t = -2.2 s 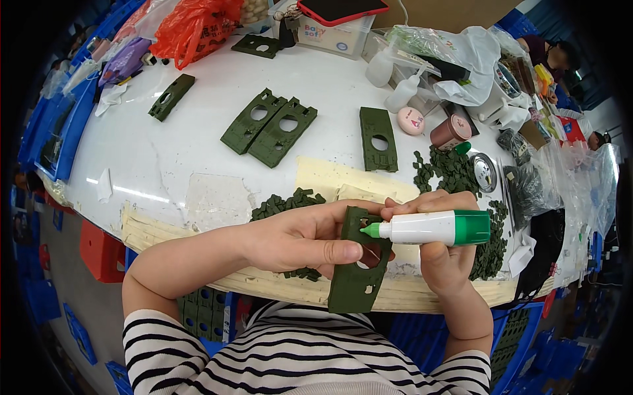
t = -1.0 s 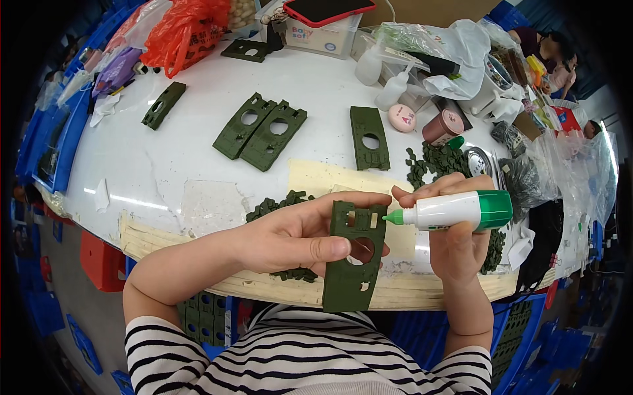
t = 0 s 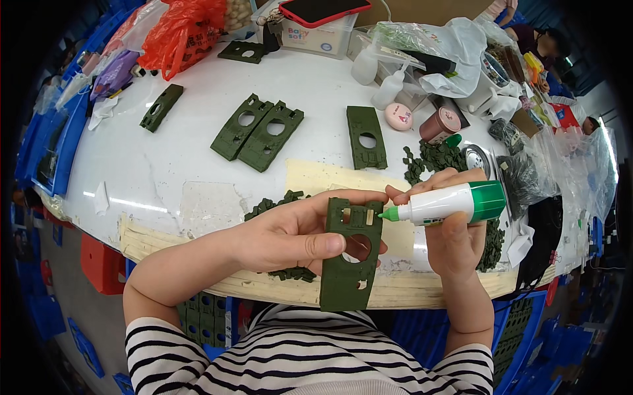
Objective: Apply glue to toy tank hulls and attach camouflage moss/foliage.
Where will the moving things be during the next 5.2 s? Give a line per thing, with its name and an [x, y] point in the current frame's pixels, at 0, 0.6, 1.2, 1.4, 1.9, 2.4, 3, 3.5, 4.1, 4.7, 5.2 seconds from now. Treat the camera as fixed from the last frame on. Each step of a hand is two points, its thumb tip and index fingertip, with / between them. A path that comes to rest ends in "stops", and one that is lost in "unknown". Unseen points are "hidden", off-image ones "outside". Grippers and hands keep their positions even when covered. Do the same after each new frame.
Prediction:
white and green glue bottle: [447, 204] [443, 209] [442, 209] [447, 205] [444, 206] [451, 197] [463, 181] [459, 180] [464, 173] [514, 118] [460, 161]
green toy tank hull: [351, 254] [350, 253] [349, 253] [351, 255] [350, 255] [351, 255] [195, 108] [216, 117] stops
green toy tank hull: [242, 51] [242, 51] [242, 51] [242, 51] [242, 51] [242, 51] [242, 51] [242, 51] [247, 45] [381, 136] [345, 203]
left hand: [347, 237]/[377, 200] [348, 237]/[376, 200] [345, 237]/[375, 200] [348, 241]/[375, 200] [348, 243]/[378, 200] [350, 242]/[376, 200] [191, 87]/[194, 85] [204, 89]/[203, 84] [223, 61]/[227, 55] [272, 115]/[330, 101] [319, 170]/[353, 168]
right hand: [454, 217]/[441, 186] [448, 227]/[437, 193] [448, 226]/[437, 192] [453, 217]/[441, 186] [447, 219]/[438, 187] [469, 209]/[445, 179] [484, 183]/[463, 161] [475, 180]/[456, 160] [467, 177]/[449, 161] [540, 118]/[495, 91] [489, 164]/[444, 147]

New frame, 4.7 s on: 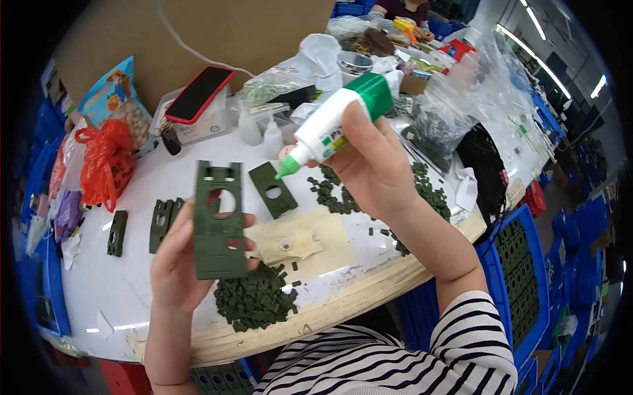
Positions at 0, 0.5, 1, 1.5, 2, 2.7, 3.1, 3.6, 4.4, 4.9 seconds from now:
white and green glue bottle: [336, 122] [321, 180] [309, 201] [304, 209] [303, 212] [294, 217] stops
green toy tank hull: [219, 220] [253, 255] [225, 247] [223, 235] [260, 276] stops
left hand: [183, 223]/[218, 189] [233, 240]/[266, 223] [160, 223]/[240, 212] [221, 255]/[235, 199] [237, 260]/[284, 244] [241, 248]/[292, 281] [239, 246]/[293, 279] [240, 249]/[291, 282] [238, 247]/[292, 276] [238, 246]/[291, 276]
right hand: [352, 107]/[317, 110] [337, 170]/[311, 174] [325, 192]/[301, 196] [317, 201]/[297, 204] [317, 210]/[298, 202] [294, 221]/[287, 206] [290, 226]/[288, 208] [290, 227]/[288, 209] [298, 220]/[290, 205] [294, 227]/[288, 210]

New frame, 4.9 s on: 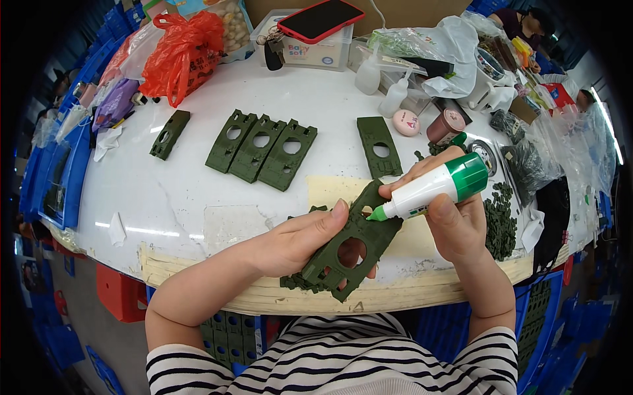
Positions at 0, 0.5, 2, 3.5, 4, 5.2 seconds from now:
white and green glue bottle: [431, 188] [459, 156] [425, 211] [440, 199] [439, 193] [437, 200]
green toy tank hull: [354, 241] [347, 220] [350, 192] [348, 190] [343, 188] [343, 187]
left hand: [344, 195]/[378, 248] [324, 163]/[378, 201] [323, 168]/[366, 160] [316, 157]/[365, 159] [306, 147]/[369, 159] [304, 147]/[366, 160]
right hand: [441, 202]/[418, 177] [482, 150]/[444, 134] [441, 229]/[414, 192] [464, 211]/[428, 183] [449, 206]/[428, 176] [450, 216]/[426, 185]

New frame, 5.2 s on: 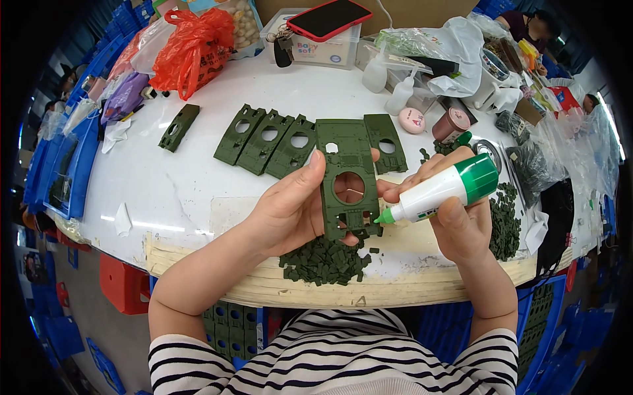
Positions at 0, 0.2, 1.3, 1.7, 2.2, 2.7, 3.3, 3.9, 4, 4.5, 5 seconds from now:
white and green glue bottle: [440, 191] [439, 191] [447, 188] [491, 182] [428, 254] stops
green toy tank hull: [348, 179] [347, 178] [365, 220] [360, 217] [203, 210] [204, 216] stops
left hand: [311, 138]/[371, 154] [310, 136]/[369, 153] [348, 191]/[383, 207] [339, 178]/[384, 197] [181, 197]/[206, 197] [158, 194]/[162, 188] [396, 340]/[409, 335] [328, 300]/[335, 285] stops
right hand: [453, 205]/[430, 178] [451, 208]/[429, 181] [462, 212]/[432, 172] [517, 209]/[484, 154] [439, 262]/[436, 242] [341, 323]/[341, 315] [311, 297]/[306, 287] [356, 275]/[352, 263] [360, 275]/[357, 263] [339, 266]/[335, 255] [329, 267]/[327, 258]

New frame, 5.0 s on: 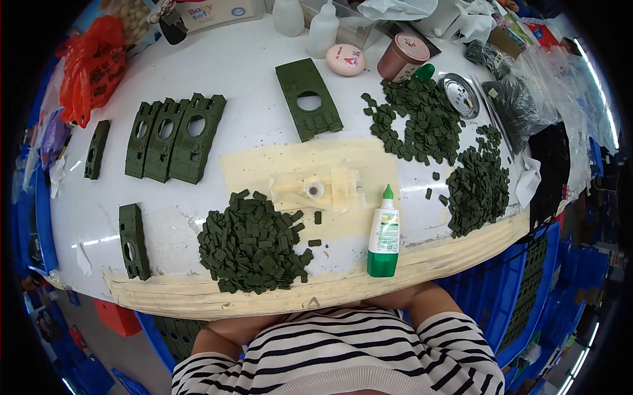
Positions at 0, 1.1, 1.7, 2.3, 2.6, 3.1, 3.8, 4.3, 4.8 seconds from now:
white and green glue bottle: [385, 234] [385, 234] [419, 280] [432, 171] [412, 171] stops
green toy tank hull: [96, 149] [100, 139] [143, 235] [295, 230] stops
left hand: [296, 277]/[299, 260] [106, 151]/[89, 142] [164, 259]/[120, 196] [291, 265]/[270, 197] [295, 268]/[268, 196] stops
right hand: [290, 247]/[286, 236] [424, 304]/[414, 292] [414, 277]/[427, 254] [477, 210]/[405, 134] [441, 200]/[398, 138] [430, 203]/[402, 140] [420, 204]/[404, 139] stops

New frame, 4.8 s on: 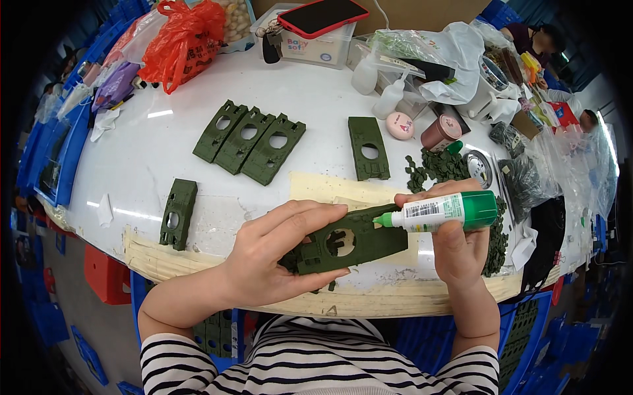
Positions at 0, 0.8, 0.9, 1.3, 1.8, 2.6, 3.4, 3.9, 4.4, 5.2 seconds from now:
white and green glue bottle: [439, 211] [439, 211] [439, 211] [441, 210] [440, 213] [456, 208] [419, 232] stops
green toy tank hull: [348, 239] [348, 239] [348, 239] [348, 239] [348, 238] [348, 236] [355, 276] [356, 276] [357, 275] hidden

